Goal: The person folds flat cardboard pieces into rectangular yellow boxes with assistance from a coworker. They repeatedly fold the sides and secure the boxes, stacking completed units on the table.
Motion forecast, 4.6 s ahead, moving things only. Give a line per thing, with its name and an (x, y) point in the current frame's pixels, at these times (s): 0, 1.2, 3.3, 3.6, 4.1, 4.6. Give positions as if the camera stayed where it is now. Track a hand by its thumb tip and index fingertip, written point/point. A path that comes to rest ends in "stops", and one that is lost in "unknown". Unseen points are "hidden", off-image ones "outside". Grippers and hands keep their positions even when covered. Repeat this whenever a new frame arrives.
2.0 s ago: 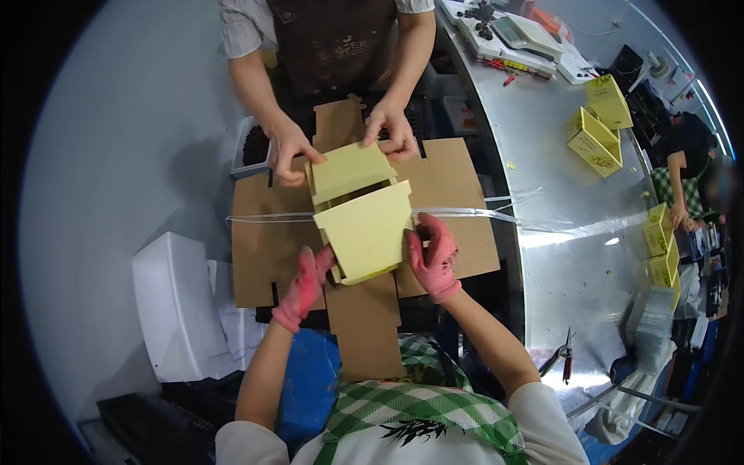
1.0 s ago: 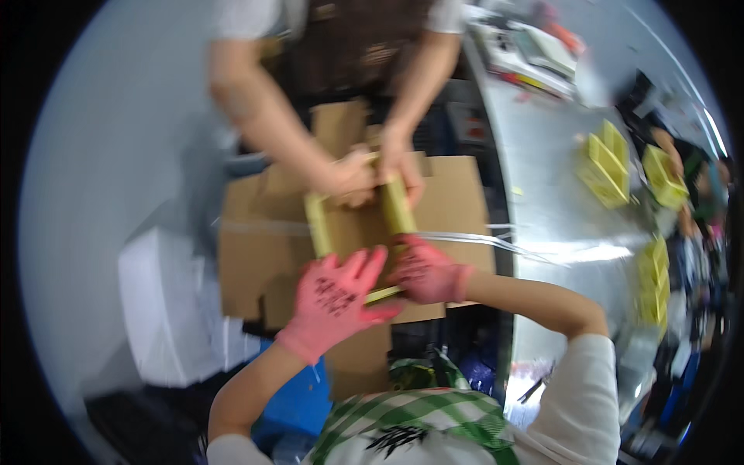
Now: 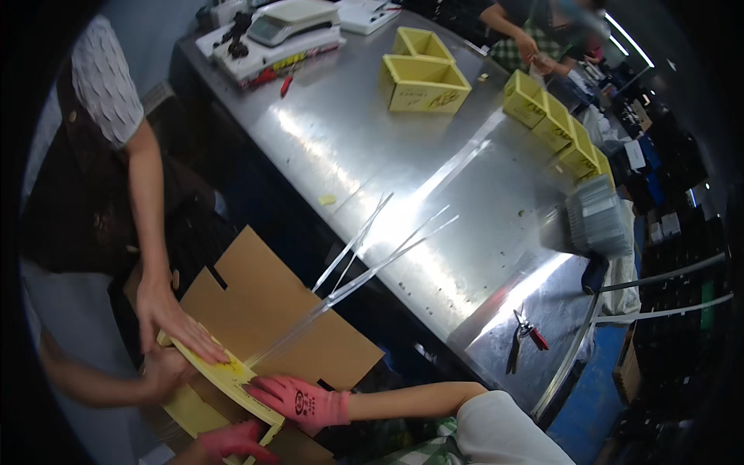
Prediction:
left hand: (277, 462)/(283, 417) outside/(196, 449) outside outside outside outside
right hand: (286, 421)/(250, 385) outside/(233, 434) (343, 463)/(309, 460) outside outside outside

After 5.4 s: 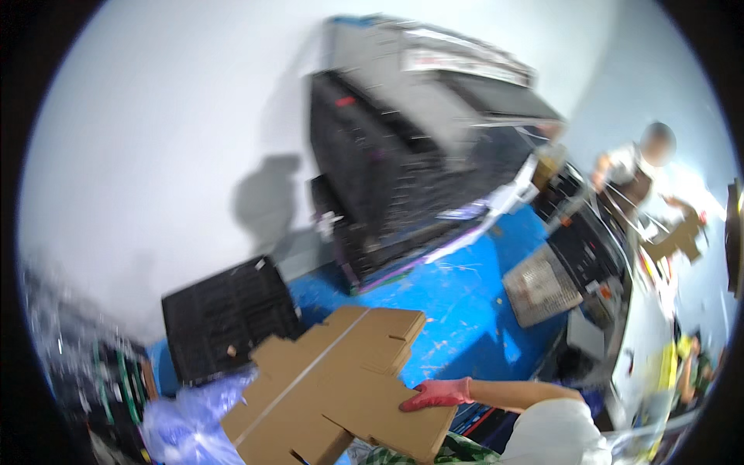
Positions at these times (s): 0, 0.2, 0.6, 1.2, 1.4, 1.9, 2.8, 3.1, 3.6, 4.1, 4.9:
stack of flat cardboard blanks: (331, 384) (466, 396) (651, 342) (682, 219) (662, 211) (618, 227) (657, 225) stops
yellow and brown folding cardboard box: (674, 236) (674, 236) (674, 236) (674, 236) (674, 236) (674, 236) (674, 236) (674, 236) (674, 236) (674, 236) (617, 216)
red-handled shears: hidden (629, 361) (629, 361) (629, 361) (629, 361) (628, 363) (627, 365) (635, 346) (640, 261) (633, 253) (634, 253)
white plastic strap: (305, 372) (444, 380) (644, 322) (672, 215) (657, 206) (611, 219) (636, 239) (645, 246) stops
left hand: outside outside (491, 391)/(475, 370) (596, 207)/(596, 213) (595, 190)/(594, 194) (555, 202)/(547, 198) (615, 224)/(622, 214) (618, 243)/(624, 235) (617, 248)/(619, 238) (622, 254)/(624, 248) (614, 247)/(612, 246)
right hand: (402, 409)/(406, 413) (496, 421)/(485, 423) (620, 399)/(609, 399) (659, 312)/(654, 312) (646, 282)/(642, 283) (596, 257)/(591, 266) (614, 368)/(621, 386) (623, 353)/(621, 358) (636, 271)/(627, 270) (628, 259)/(622, 261) (627, 260)/(620, 261)

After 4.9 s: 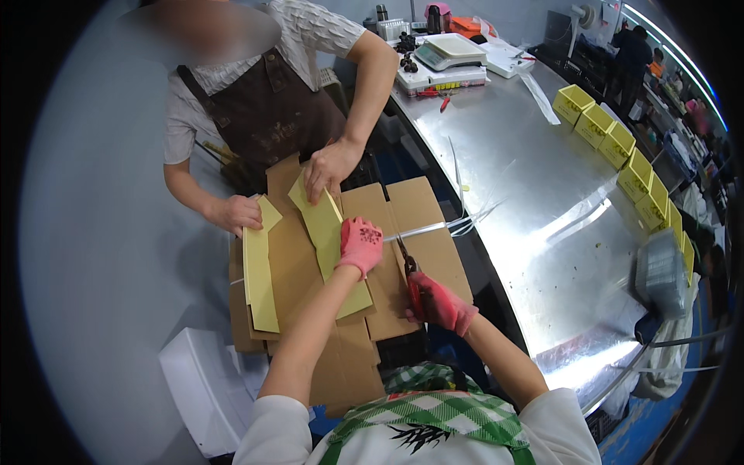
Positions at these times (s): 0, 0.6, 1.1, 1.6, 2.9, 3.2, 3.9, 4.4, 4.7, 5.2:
stack of flat cardboard blanks: (366, 285) (366, 285) (366, 285) (366, 285) (335, 286) (345, 281) stops
yellow and brown folding cardboard box: (300, 262) (277, 277) (277, 277) (277, 277) (277, 277) (277, 277) (296, 246) (298, 244) (302, 239) (297, 234)
red-handled shears: (409, 265) (408, 271) (408, 259) (397, 253) (582, 336) stops
white plastic strap: (401, 235) (385, 243) (386, 238) (375, 234) (263, 286) stops
left hand: (370, 241)/(368, 236) (379, 258)/(370, 239) (375, 244)/(370, 238) (370, 237)/(367, 233) (262, 370)/(250, 354) (249, 332)/(230, 307) (303, 282)/(296, 259) (313, 274)/(297, 275) (323, 270)/(307, 272) (308, 273)/(291, 246)
right hand: (414, 272)/(406, 285) (409, 273)/(406, 292) (405, 266)/(400, 283) (396, 257)/(394, 274) (441, 301)/(446, 272) (330, 355)/(316, 324) (328, 277)/(334, 262) (374, 351)/(372, 307) (381, 349)/(395, 314) (328, 221)/(328, 202)

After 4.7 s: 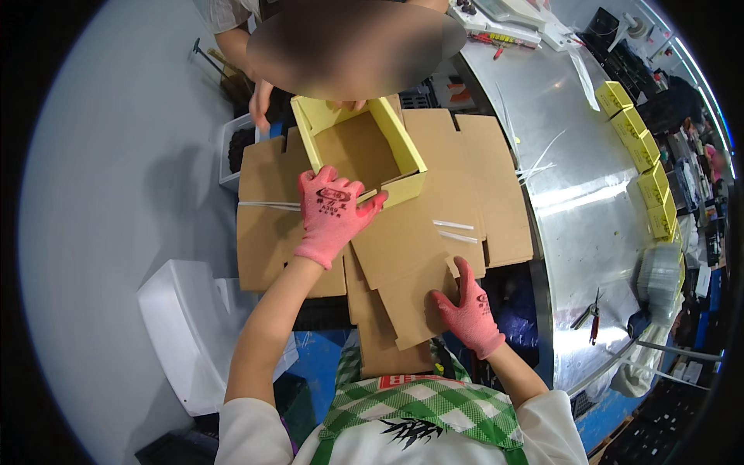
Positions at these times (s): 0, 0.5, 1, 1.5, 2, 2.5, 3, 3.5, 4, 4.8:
yellow and brown folding cardboard box: (358, 153) (363, 145) (365, 143) (378, 186) (395, 200) (388, 192) (398, 171) (567, 223) (590, 269) (585, 280)
left hand: (381, 196)/(358, 196) (370, 198)/(349, 160) (363, 186)/(353, 178) (410, 278)/(395, 238) (401, 296)/(424, 264) (400, 289)/(432, 269) (418, 257)/(418, 222) (523, 275)/(533, 211) (565, 281)/(574, 250) (576, 268)/(569, 260)
right hand: (438, 299)/(456, 259) (416, 136)/(414, 114) (413, 189)/(387, 162) (415, 263)/(410, 244) (428, 268)/(436, 222) (413, 268)/(430, 214) (440, 261)/(442, 232) (568, 320)/(576, 301) (563, 317)/(565, 299) (558, 319)/(547, 304)

